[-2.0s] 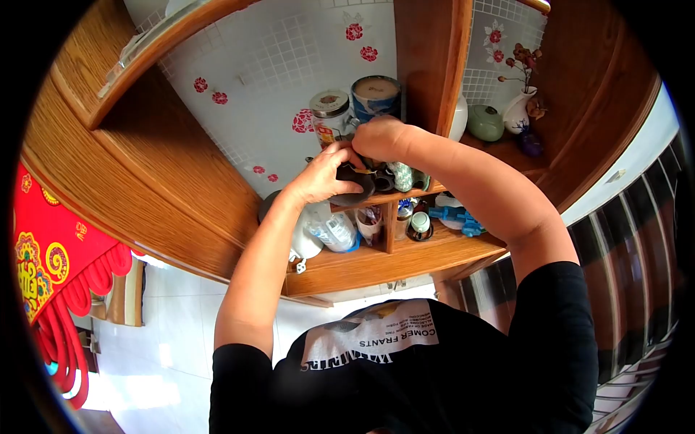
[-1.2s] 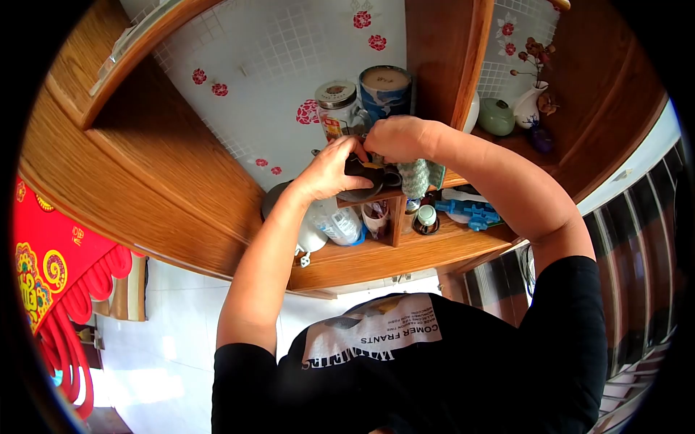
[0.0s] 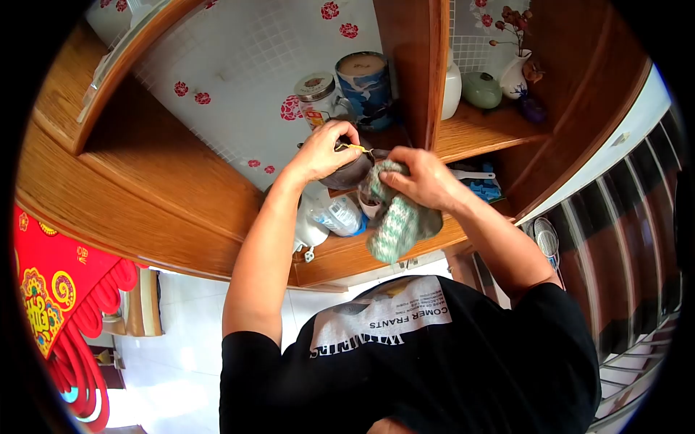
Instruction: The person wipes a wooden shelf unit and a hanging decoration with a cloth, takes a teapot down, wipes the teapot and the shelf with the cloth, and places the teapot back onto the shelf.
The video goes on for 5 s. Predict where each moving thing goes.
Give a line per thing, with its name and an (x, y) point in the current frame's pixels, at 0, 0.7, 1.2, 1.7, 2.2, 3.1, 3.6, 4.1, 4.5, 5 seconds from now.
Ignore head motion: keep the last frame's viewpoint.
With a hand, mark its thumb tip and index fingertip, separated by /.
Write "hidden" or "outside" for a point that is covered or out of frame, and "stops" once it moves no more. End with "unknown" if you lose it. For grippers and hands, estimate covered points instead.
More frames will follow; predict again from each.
brown clay teapot: (345, 168) (344, 164) (348, 167) (341, 171) (344, 167) (344, 172) (363, 163) (368, 166) (358, 166) (346, 166)
green patterned cloth: (397, 217) (370, 196) (378, 201) (367, 174) (371, 180) (387, 178) (400, 183) (398, 194) (393, 188) (401, 153)
left hand: (358, 154)/(351, 143) (360, 149)/(352, 142) (360, 147)/(352, 142) (365, 142)/(360, 135) (360, 152)/(364, 131) (377, 153)/(368, 123) (375, 148)/(353, 128) (380, 145)/(351, 129) unknown
right hand: (383, 178)/(386, 167) (378, 161)/(364, 168) (379, 188)/(384, 182) (369, 182)/(369, 165) (379, 187)/(369, 172) (357, 189)/(353, 184) (389, 206)/(381, 199) (407, 206)/(397, 193) (401, 197)/(392, 173) (371, 181)/(352, 175)

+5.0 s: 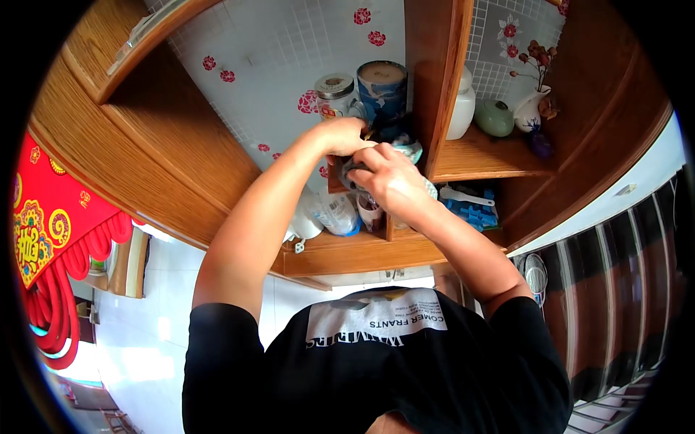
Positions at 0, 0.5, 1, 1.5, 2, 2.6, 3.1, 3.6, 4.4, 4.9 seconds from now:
brown clay teapot: (350, 166) (353, 174) (362, 165) (368, 165) (368, 169) (373, 172) (365, 162) (366, 167) (362, 162) (359, 160)
green patterned cloth: (402, 163) (382, 172) (390, 184) (389, 199) (389, 182) (400, 185) (402, 198) (404, 203) (394, 201) (369, 187)
left hand: (379, 149)/(364, 136) (394, 148)/(369, 135) (347, 176)/(376, 139) (344, 181)/(382, 138) (342, 186)/(375, 148) (364, 192)/(375, 151) (348, 185)/(353, 142) (351, 185)/(352, 139) (351, 190)/(350, 137) (335, 189)/(344, 138)
right hand: (369, 185)/(352, 175) (371, 199)/(367, 179) (382, 198)/(380, 179) (376, 203)/(384, 181) (365, 200)/(384, 179) (382, 199)/(392, 188) (389, 173)/(398, 154) (399, 181)/(403, 169) (394, 176)/(396, 160) (362, 195)/(361, 173)

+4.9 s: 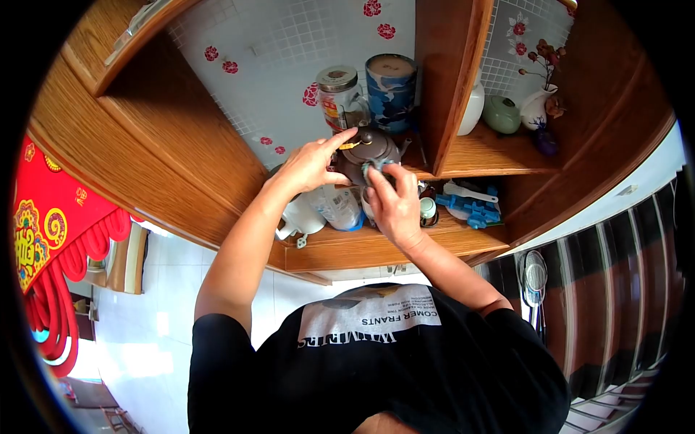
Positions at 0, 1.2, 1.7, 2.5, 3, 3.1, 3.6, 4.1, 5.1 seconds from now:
brown clay teapot: (367, 154) (367, 158) (370, 160) (383, 159) stops
green patterned cloth: (378, 182) (388, 194) (395, 182) (561, 186) (550, 206) (557, 218) (567, 245) (562, 249) (574, 142)
small dark teacup: hidden hidden outside outside hidden hidden hidden hidden (607, 110)
left hand: (342, 184)/(352, 131) (342, 183)/(351, 136) (343, 183)/(355, 132) (347, 157)/(348, 114) outside outside outside outside (572, 116)/(624, 84)
right hand: (370, 191)/(371, 168) (389, 165)/(387, 155) (396, 187)/(400, 159) (580, 157)/(589, 126) (580, 164)/(582, 146) (586, 180)/(587, 161) (596, 217)/(596, 201) (591, 217)/(592, 201) (576, 105)/(604, 90)

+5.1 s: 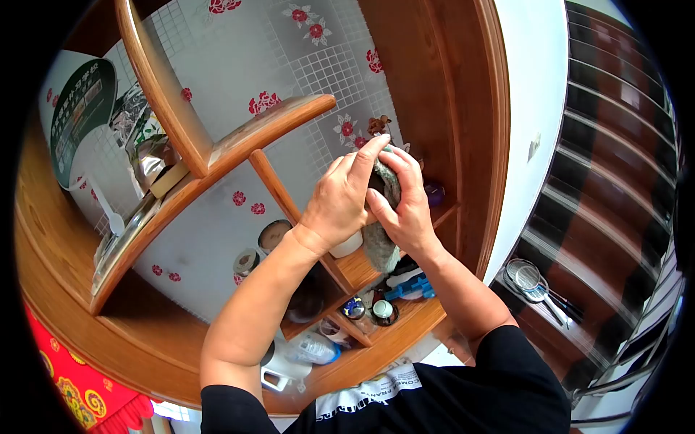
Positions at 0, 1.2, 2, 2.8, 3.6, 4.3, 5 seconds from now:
green patterned cloth: (381, 222) (375, 261) (291, 54) (263, 113) (260, 115) (236, 134) (220, 146)
small dark teacup: (377, 180) (385, 200) (110, 203) (123, 204) (114, 202) (120, 192) (122, 196)
left hand: (376, 198)/(383, 134) (377, 217)/(391, 178) (125, 211)/(91, 198) (134, 216)/(108, 199) (127, 207)/(102, 196) (130, 197)/(107, 190) (132, 201)/(106, 194)
right hand: (366, 193)/(381, 154) (402, 169)/(369, 177) (225, 10)/(230, 6) (249, 119)/(231, 124) (241, 124)/(250, 114) (221, 137)/(207, 140) (223, 166)/(208, 151)

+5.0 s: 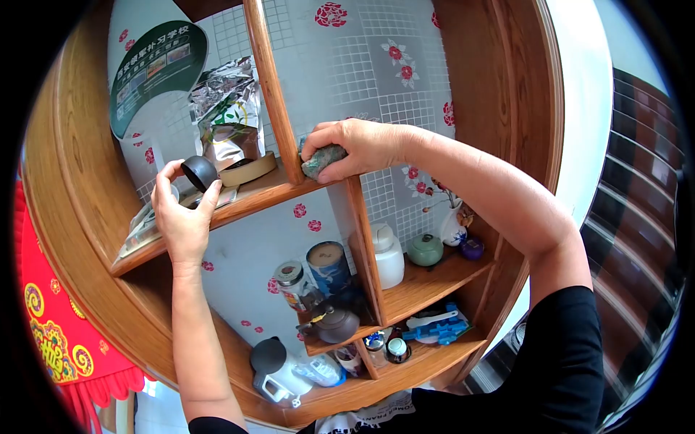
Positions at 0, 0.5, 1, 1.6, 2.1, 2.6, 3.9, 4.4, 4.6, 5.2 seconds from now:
green patterned cloth: (323, 161) (329, 175) (442, 157) (402, 165) (399, 134) (465, 143) (315, 146) (339, 156) (327, 167) (431, 149)
right hand: (322, 180)/(308, 161) (351, 191)/(343, 196) (422, 125)/(418, 131) (307, 155)/(298, 148) (367, 136)/(353, 127) (440, 129)/(429, 124) (305, 142)/(296, 139) (333, 152)/(309, 150) (344, 165)/(313, 161) (439, 159)/(433, 138)

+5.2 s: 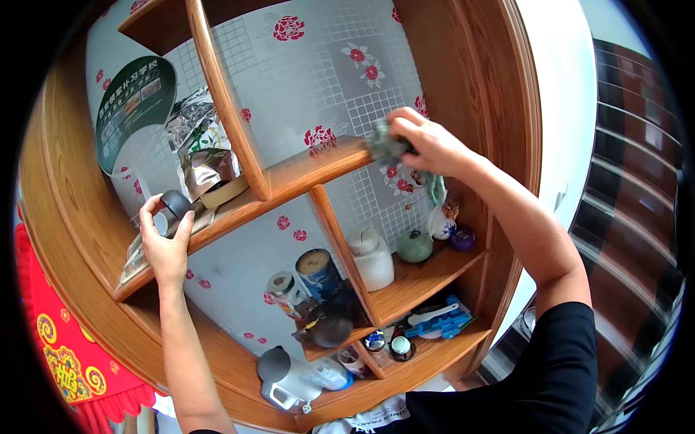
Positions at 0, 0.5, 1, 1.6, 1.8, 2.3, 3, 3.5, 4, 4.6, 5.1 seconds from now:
green patterned cloth: (393, 148) (332, 149) (311, 174) (407, 136) (377, 130) (385, 150) (445, 236) (406, 280) stops
small dark teacup: (176, 204) (178, 204) (179, 206) (180, 201) (179, 201) (180, 201) (181, 199) (177, 201) (286, 272) (312, 190) hidden
left hand: (186, 213)/(161, 198) (189, 214)/(160, 197) (187, 214)/(158, 197) (189, 210)/(158, 194) (188, 210)/(157, 193) (189, 208)/(158, 192) (194, 203)/(164, 191) (189, 207)/(161, 195) (296, 284)/(235, 238) (293, 277)/(240, 230) (301, 345)/(288, 328)
right hand: (403, 156)/(394, 136) (308, 108)/(286, 92) (286, 161)/(273, 155) (407, 128)/(410, 126) (354, 115)/(345, 107) (356, 135)/(350, 130) (429, 222)/(405, 207) (418, 282)/(398, 279) (344, 264)/(321, 204) (300, 224)/(293, 176) (325, 329)/(304, 311)

